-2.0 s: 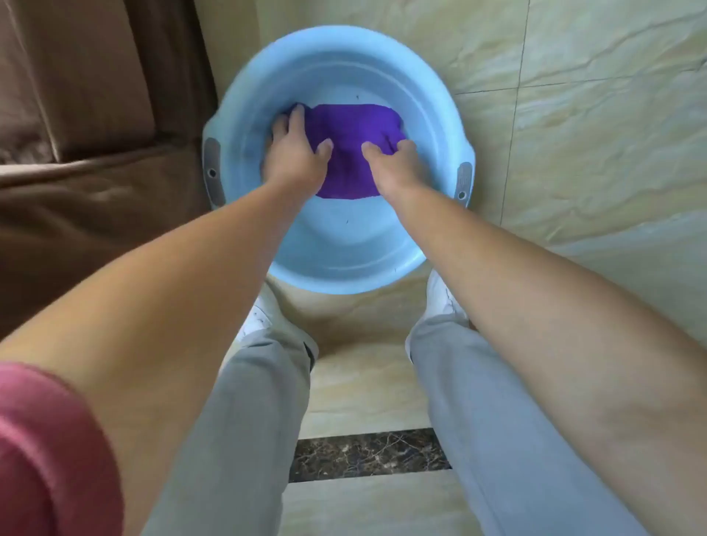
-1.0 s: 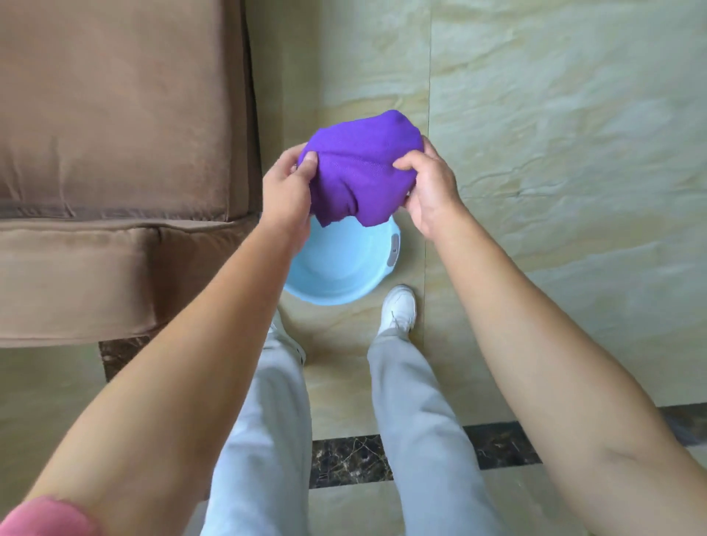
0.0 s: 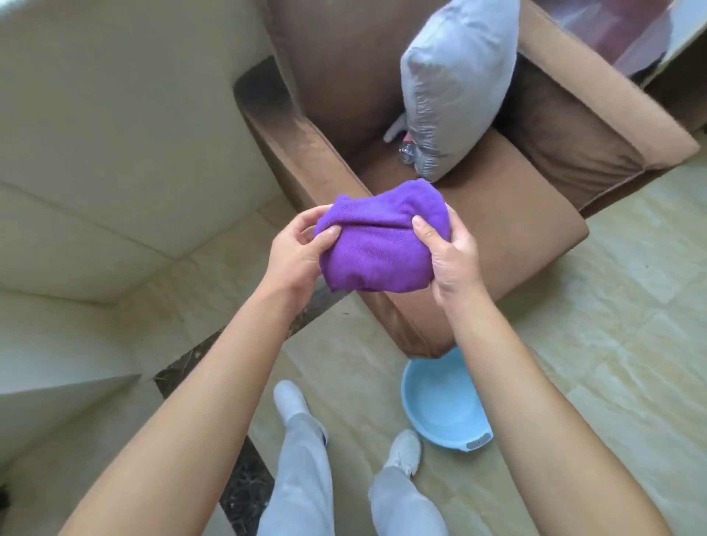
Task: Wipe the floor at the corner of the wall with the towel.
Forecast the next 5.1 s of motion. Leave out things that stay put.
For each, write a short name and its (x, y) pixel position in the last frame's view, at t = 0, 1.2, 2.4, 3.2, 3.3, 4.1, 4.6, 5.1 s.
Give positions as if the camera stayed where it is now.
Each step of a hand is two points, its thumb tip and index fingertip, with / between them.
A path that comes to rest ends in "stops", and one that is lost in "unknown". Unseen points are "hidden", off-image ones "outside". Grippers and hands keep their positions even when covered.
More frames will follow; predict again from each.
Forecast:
purple towel: (381, 238) (244, 211) (263, 213) (213, 248) (216, 248) (243, 226) (262, 211) (230, 234)
left hand: (340, 233)/(338, 214) (229, 215)/(223, 209) (215, 266)/(204, 263) (220, 293)/(193, 283) stops
right hand: (413, 222)/(418, 207) (256, 202)/(256, 194) (254, 220)/(265, 205) (202, 257)/(218, 238) (210, 253)/(224, 234) (230, 228)/(253, 212) (255, 214)/(276, 198) (225, 231)/(245, 219)

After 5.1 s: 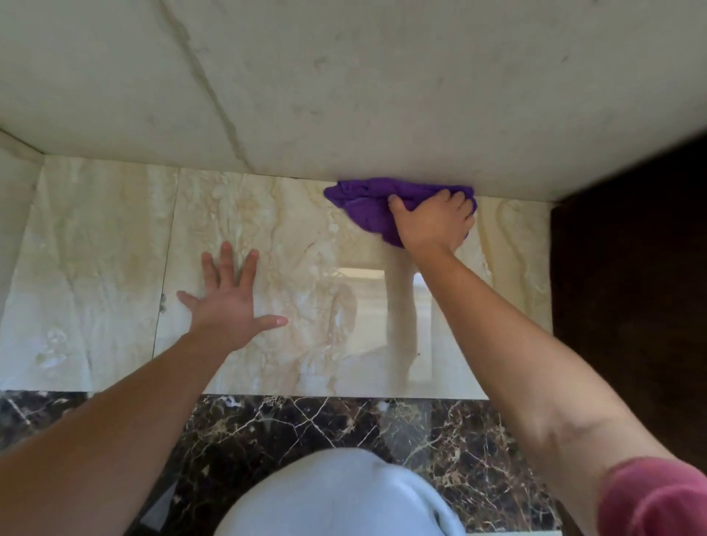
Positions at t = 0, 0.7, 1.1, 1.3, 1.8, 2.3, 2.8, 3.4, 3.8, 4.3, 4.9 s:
purple towel: (398, 206) (263, 190) (122, 177) (85, 185) (91, 166) (63, 198) (56, 184) (45, 216) (9, 331) outside outside
left hand: (288, 320)/(251, 249) (171, 341)/(100, 298) (152, 364)/(66, 321) (142, 381)/(64, 321) (129, 383)/(58, 329) (105, 383)/(60, 329) (89, 387)/(6, 380) (64, 442)/(1, 413) (92, 468)/(7, 446) outside outside
right hand: (396, 195)/(448, 199) (233, 196)/(301, 179) (85, 205)/(169, 166) (42, 200)/(138, 179) (74, 221)/(55, 177) (66, 250)/(44, 236) (21, 217)/(51, 180) (49, 240)/(40, 199) (2, 367)/(13, 313) (6, 393)/outside outside

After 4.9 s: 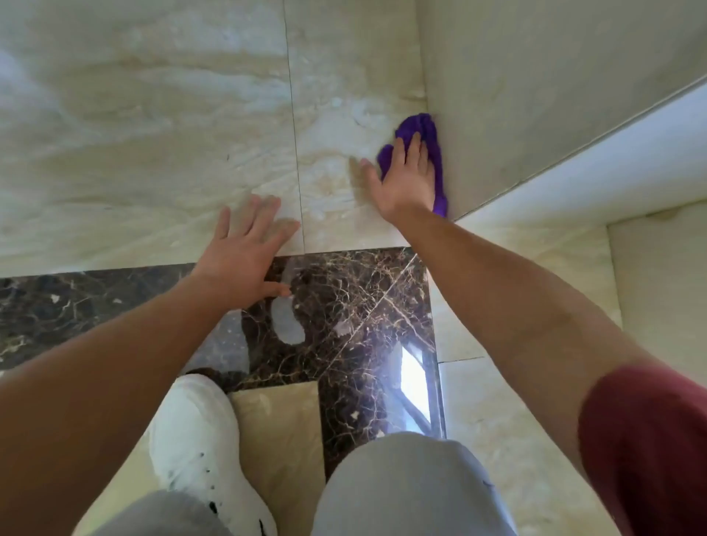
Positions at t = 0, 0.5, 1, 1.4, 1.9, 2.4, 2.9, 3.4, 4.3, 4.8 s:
purple towel: (418, 162) (403, 135) (407, 150) (397, 81) (394, 32) outside (396, 12) outside outside outside
left hand: (292, 289)/(294, 215) (303, 168)/(299, 71) (308, 167)/(300, 112) (302, 169)/(298, 118) (301, 87)/(285, 46) (299, 92)/(285, 50) (278, 3)/outside (271, 5)/outside stops
right hand: (367, 160)/(404, 142) (377, 187)/(397, 145) (376, 184)/(398, 151) (373, 119)/(388, 87) (365, 75)/(383, 49) (367, 19)/outside (350, 0)/outside outside outside outside

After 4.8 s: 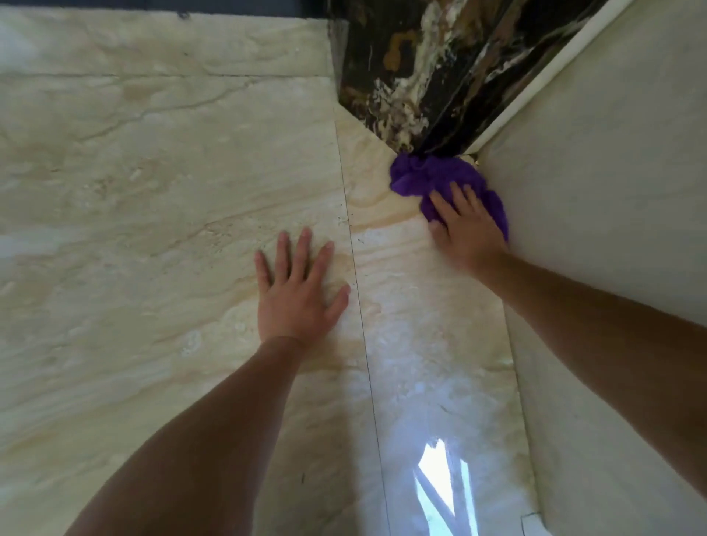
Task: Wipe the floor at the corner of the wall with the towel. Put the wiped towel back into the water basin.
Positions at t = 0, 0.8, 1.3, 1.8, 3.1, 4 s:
purple towel: (447, 190) (489, 329) hidden hidden hidden hidden
left hand: (343, 285)/(324, 242) (330, 270)/(308, 297) unknown
right hand: (435, 217)/(438, 190) (483, 338)/(473, 314) unknown

